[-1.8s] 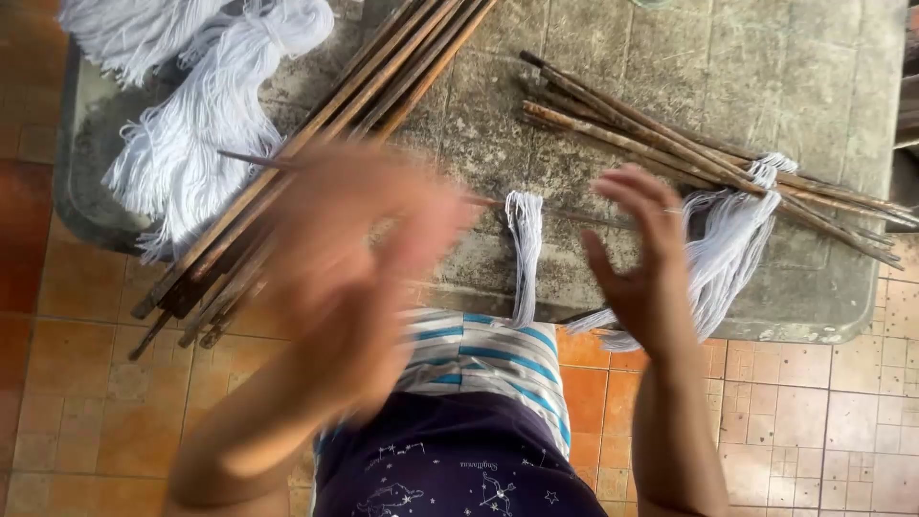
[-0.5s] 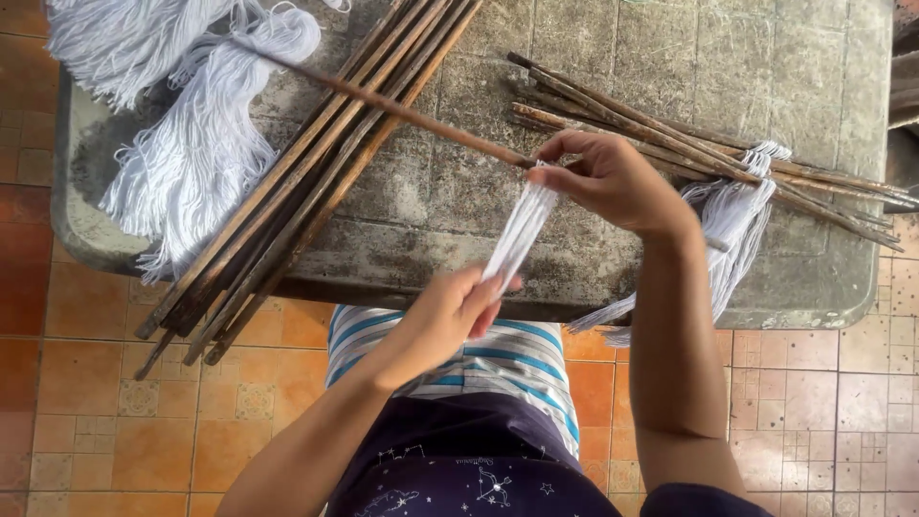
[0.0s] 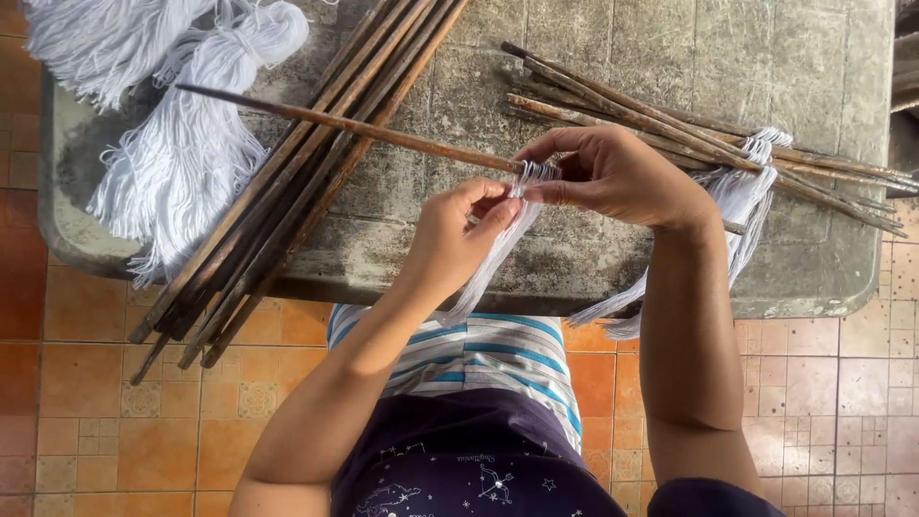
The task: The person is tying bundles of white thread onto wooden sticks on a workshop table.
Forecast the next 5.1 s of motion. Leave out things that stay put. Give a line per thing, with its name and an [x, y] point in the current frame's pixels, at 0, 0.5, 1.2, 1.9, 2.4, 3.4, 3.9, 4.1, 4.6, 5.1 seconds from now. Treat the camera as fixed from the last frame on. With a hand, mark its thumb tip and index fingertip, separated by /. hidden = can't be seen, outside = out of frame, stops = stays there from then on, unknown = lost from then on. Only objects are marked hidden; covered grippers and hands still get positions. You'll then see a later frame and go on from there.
pointed wooden stick: [459, 154] [466, 133] [471, 141] [478, 144] [473, 143] [483, 141] [491, 147] [488, 148] [502, 152] [502, 157]
left hand: [514, 203]/[510, 196] [512, 197]/[508, 196] [519, 207]/[509, 203] [509, 203]/[501, 204] [518, 205]/[505, 217] [508, 194]/[495, 192] [512, 196]/[511, 196] [534, 209]/[529, 198] [527, 203]/[523, 207] [522, 195]/[521, 200]
right hand: [527, 200]/[518, 179] [516, 183]/[510, 157] [522, 190]/[517, 161] [531, 188]/[518, 155] [530, 188]/[516, 154] [529, 184]/[518, 150] [537, 183]/[521, 154] [534, 187]/[522, 157] [540, 189]/[521, 154] [542, 190]/[522, 155]

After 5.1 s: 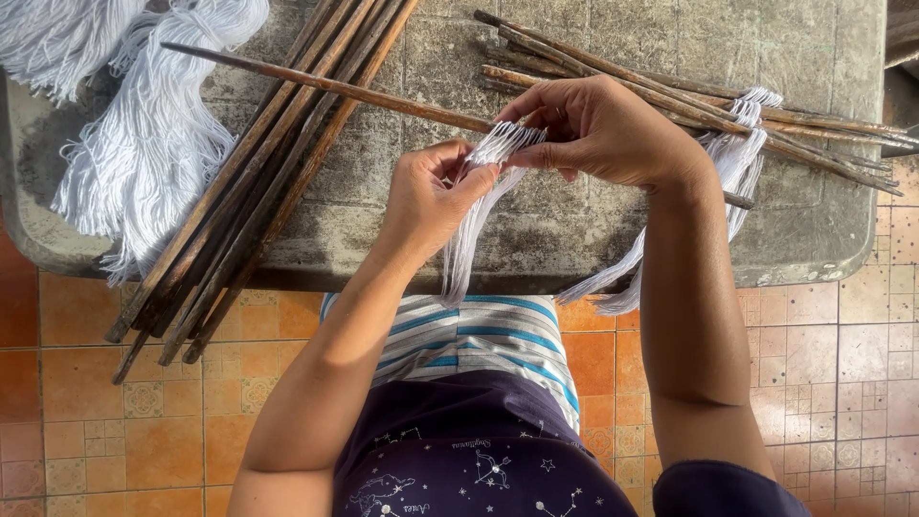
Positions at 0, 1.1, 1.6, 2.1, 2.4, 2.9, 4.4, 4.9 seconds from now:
pointed wooden stick: [457, 121] [447, 114] [450, 116] [449, 113] [452, 115] [459, 113] [460, 114] [477, 119]
left hand: [498, 168]/[497, 174] [487, 175]/[489, 177] [493, 178]/[488, 179] [503, 178]/[497, 175] [493, 177]/[489, 179] [488, 176]/[492, 150] [517, 179]/[511, 165] [509, 167]/[503, 163]

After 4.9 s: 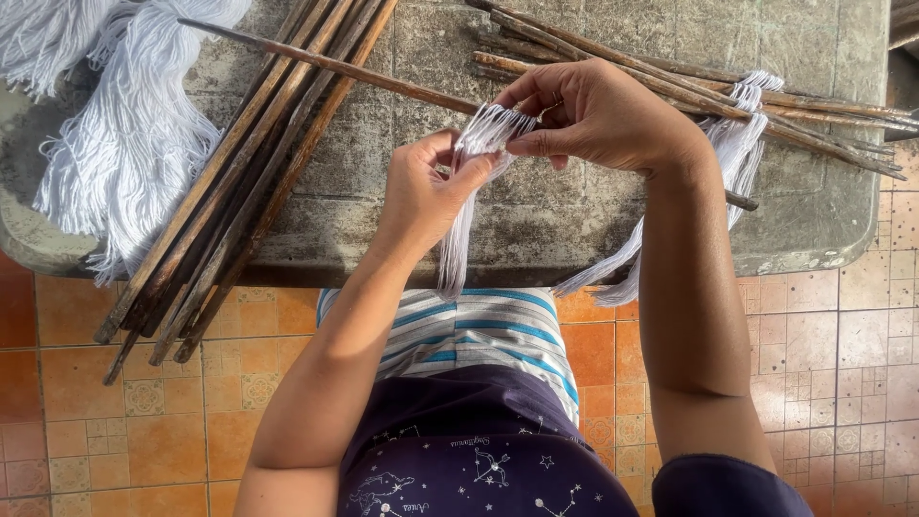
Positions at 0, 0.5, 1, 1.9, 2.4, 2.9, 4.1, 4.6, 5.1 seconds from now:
pointed wooden stick: [468, 108] [466, 108] [457, 120] [444, 122] [452, 111] [448, 98] stops
left hand: [502, 157]/[496, 153] [511, 156]/[498, 162] [465, 187]/[486, 182] [482, 162]/[472, 158] [460, 168]/[460, 140] [457, 157]/[456, 146] [479, 159]/[471, 161] [482, 153]/[470, 151] [487, 144]/[484, 149]
right hand: [511, 150]/[493, 114] [506, 149]/[493, 117] [507, 160]/[500, 142] [487, 150]/[464, 126] [478, 137]/[472, 118] [471, 133]/[468, 104] [477, 134]/[471, 103] stops

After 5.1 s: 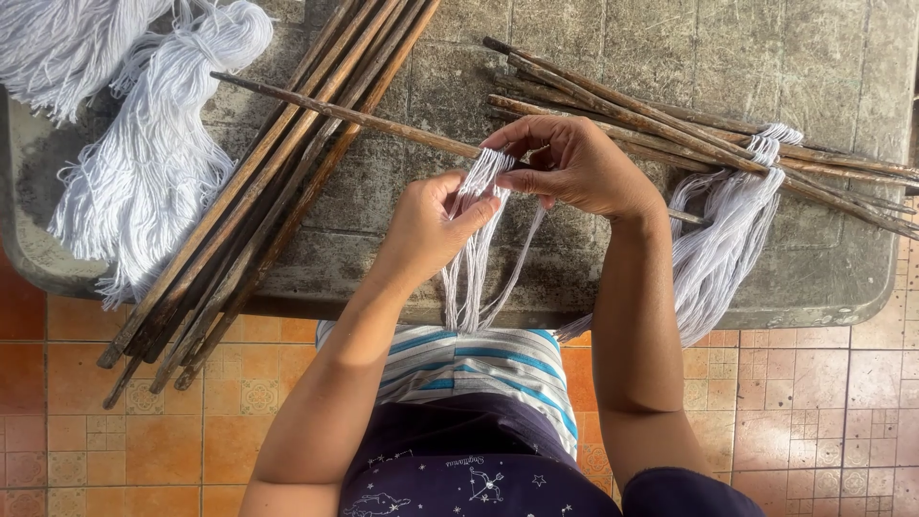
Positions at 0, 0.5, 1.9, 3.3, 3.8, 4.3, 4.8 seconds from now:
light brown wooden stick: hidden hidden hidden [314, 237] [125, 329] [160, 294] [173, 303]
left hand: [497, 195]/[494, 198] [505, 200]/[491, 202] [510, 197]/[489, 207] [359, 178]/[368, 169] [261, 274]/[272, 257] [297, 252]/[287, 225] [315, 259]/[315, 224]
right hand: [488, 189]/[486, 153] [493, 187]/[490, 153] [494, 195]/[486, 159] [507, 196]/[499, 161] [526, 188]/[518, 160] [523, 192]/[505, 163] [530, 194]/[509, 162]

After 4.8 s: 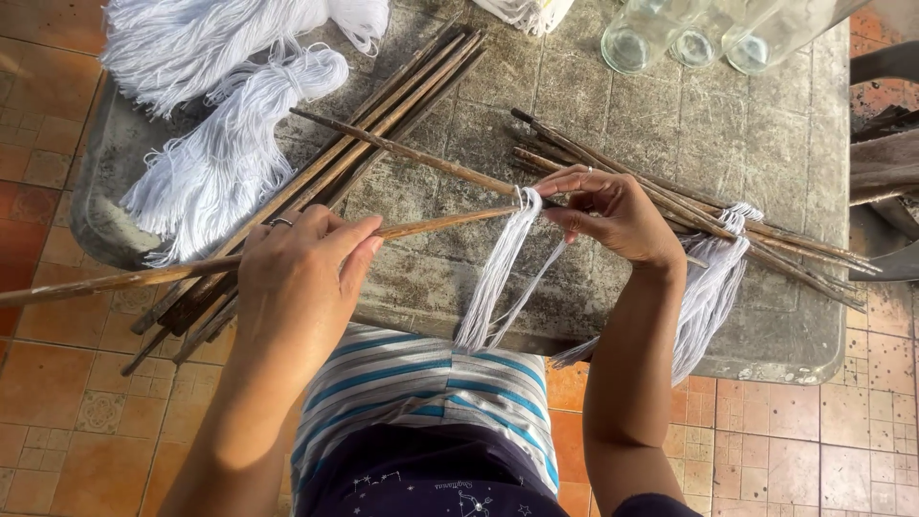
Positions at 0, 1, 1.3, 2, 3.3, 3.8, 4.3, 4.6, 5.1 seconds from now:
pointed wooden stick: [498, 185] [578, 223] [609, 246] [600, 203] [582, 272] [523, 241] [478, 216] stops
white thread bundle: [495, 266] [509, 277] [473, 218] [459, 220] hidden [574, 211] [747, 327] [778, 318] [711, 309]
thin strand of white threads: [541, 273] [583, 328] [580, 253] [599, 249] hidden [529, 273] stops
light brown wooden stick: [251, 258] [480, 224] [330, 190] [310, 222] hidden [471, 88] [614, 277] [744, 249] [698, 209]
left hand: [371, 242]/[375, 215] [511, 222]/[521, 206] [424, 144]/[436, 138] [385, 234]/[390, 212] unknown
right hand: [549, 219]/[534, 191] [624, 292]/[626, 264] [665, 319]/[666, 290] [678, 288]/[680, 261] [596, 308]/[592, 285] [514, 225]/[528, 194] [737, 315]/[715, 347] [686, 333]/[652, 354] [628, 402]/[599, 420]

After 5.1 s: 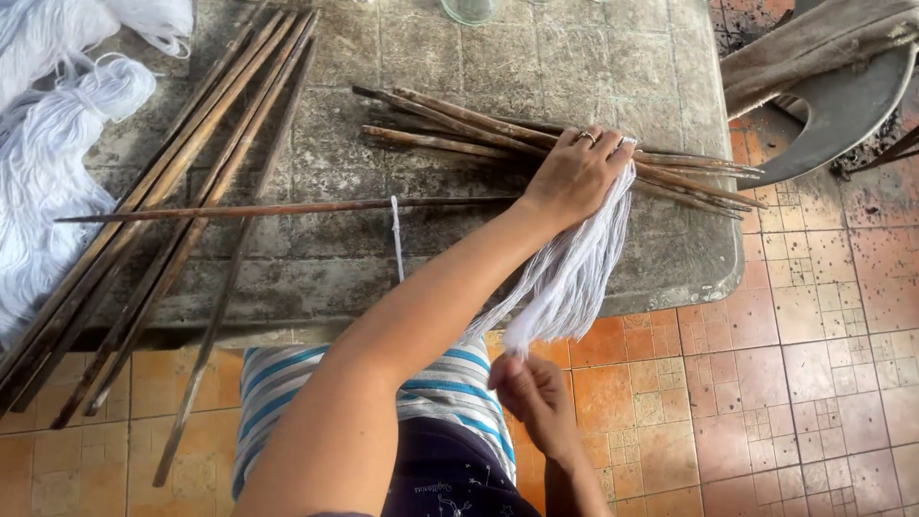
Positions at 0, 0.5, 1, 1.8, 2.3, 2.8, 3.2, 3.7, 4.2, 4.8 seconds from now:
pointed wooden stick: [345, 205] [345, 205] [341, 137] [283, 216] [333, 190] [359, 203] [340, 193] [321, 206] [338, 197] [361, 185]
white thread bundle: [574, 251] [439, 252] stops
thin strand of white threads: [398, 251] [398, 251] [361, 273] [305, 291] [347, 258] [322, 261] [333, 273] [335, 282] [350, 281] [360, 275]
dark wooden stick: [238, 258] [218, 228] [147, 236] stops
left hand: [607, 158]/[627, 145] [318, 224]/[327, 205] [273, 282]/[293, 260] [287, 272]/[313, 271] [322, 322]/[327, 357] [224, 327]/[238, 345] [278, 298]/[284, 271] [333, 241]/[345, 228] [333, 259]/[342, 220] [285, 238]/[282, 201]
right hand: [511, 364]/[490, 388] [417, 283]/[417, 257] [398, 209]/[381, 180] [337, 253]/[320, 229] [370, 210]/[360, 196] [394, 214]/[386, 201] [381, 218]/[373, 204] [366, 233]/[365, 215] [352, 229]/[353, 204] [371, 221]/[367, 200]

